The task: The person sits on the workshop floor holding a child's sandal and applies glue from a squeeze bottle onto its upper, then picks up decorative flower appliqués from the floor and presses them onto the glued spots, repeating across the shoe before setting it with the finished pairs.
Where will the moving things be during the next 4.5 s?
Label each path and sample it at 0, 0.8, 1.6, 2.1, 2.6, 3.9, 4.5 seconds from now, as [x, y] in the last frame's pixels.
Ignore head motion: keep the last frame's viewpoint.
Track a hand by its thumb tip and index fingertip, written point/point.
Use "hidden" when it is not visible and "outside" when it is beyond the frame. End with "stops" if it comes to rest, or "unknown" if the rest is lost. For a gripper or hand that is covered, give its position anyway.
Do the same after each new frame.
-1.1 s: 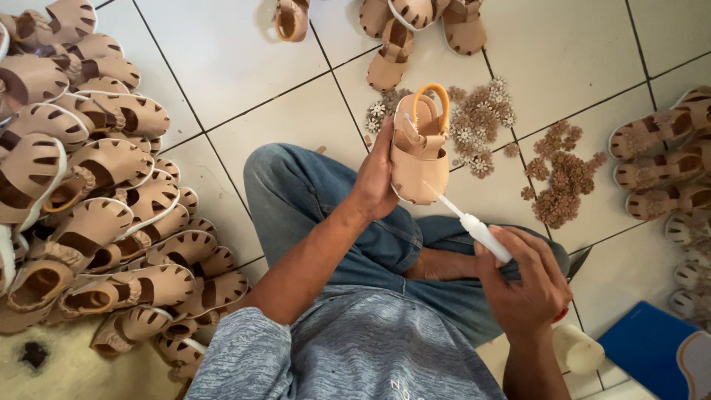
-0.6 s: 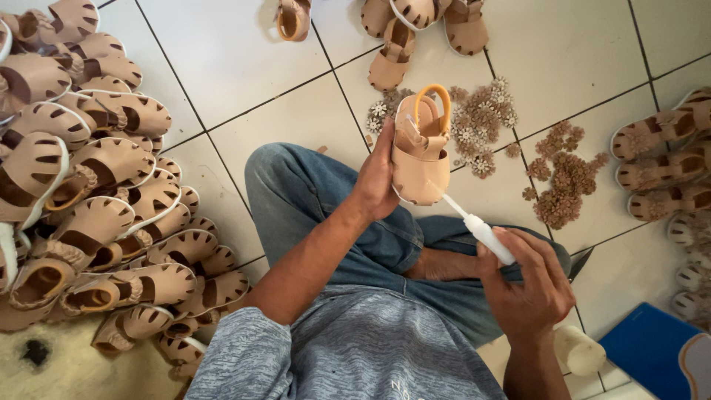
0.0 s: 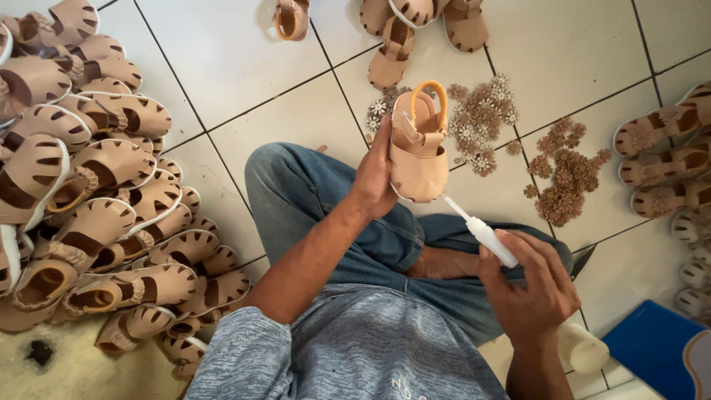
tan child's sandal with orange heel trim: [419, 147] [390, 141] [372, 142] [392, 152] [401, 157] [433, 168] [433, 171]
white glue squeeze bottle: [489, 239] [527, 190] [434, 110] hidden hidden hidden hidden
tan flower appliqué: hidden hidden hidden [519, 151] [506, 156] [439, 206] [439, 210]
left hand: [385, 121]/[423, 121] [358, 119]/[398, 121] [344, 119]/[381, 124] [364, 129]/[400, 133] [374, 134]/[410, 138] [402, 143]/[438, 144] [403, 145]/[437, 147]
right hand: [488, 243]/[506, 231] [523, 202]/[528, 191] [436, 115]/[450, 100] [512, 141]/[523, 136] [509, 152]/[511, 147] [450, 207]/[454, 211] [450, 210]/[454, 212]

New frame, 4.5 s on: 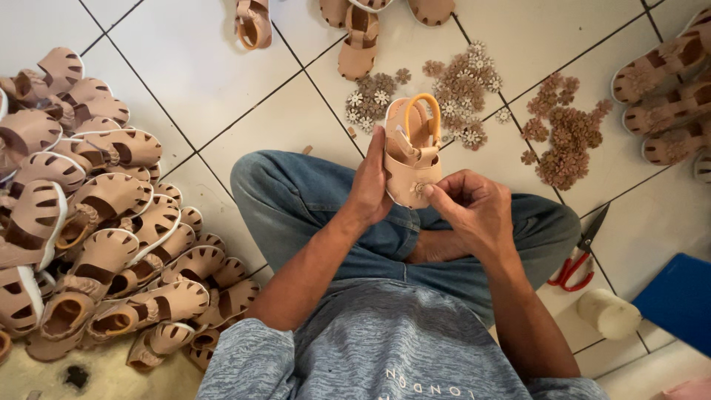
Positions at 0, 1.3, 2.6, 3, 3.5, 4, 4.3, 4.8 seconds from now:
tan child's sandal with orange heel trim: [412, 152] [431, 180] [471, 189] [425, 148] [375, 119] [360, 114] [358, 109] [393, 143]
white glue squeeze bottle: hidden hidden hidden hidden hidden [415, 90] [442, 113] [506, 170]
tan flower appliqué: [420, 190] [422, 216] [453, 242] [412, 196] [372, 147] [363, 142] [367, 136] hidden
left hand: [376, 131]/[413, 127] [409, 143]/[441, 154] [449, 125]/[491, 136] [398, 95]/[439, 106] [346, 90]/[391, 102] [330, 89]/[374, 92] [326, 88]/[365, 85] [371, 127]/[381, 125]
right hand: [430, 188]/[437, 190] [421, 219]/[416, 210] [450, 250]/[455, 239] [411, 202]/[421, 204] [463, 133]/[459, 131] [401, 95]/[425, 70] [415, 96]/[433, 91] [508, 178]/[516, 161]

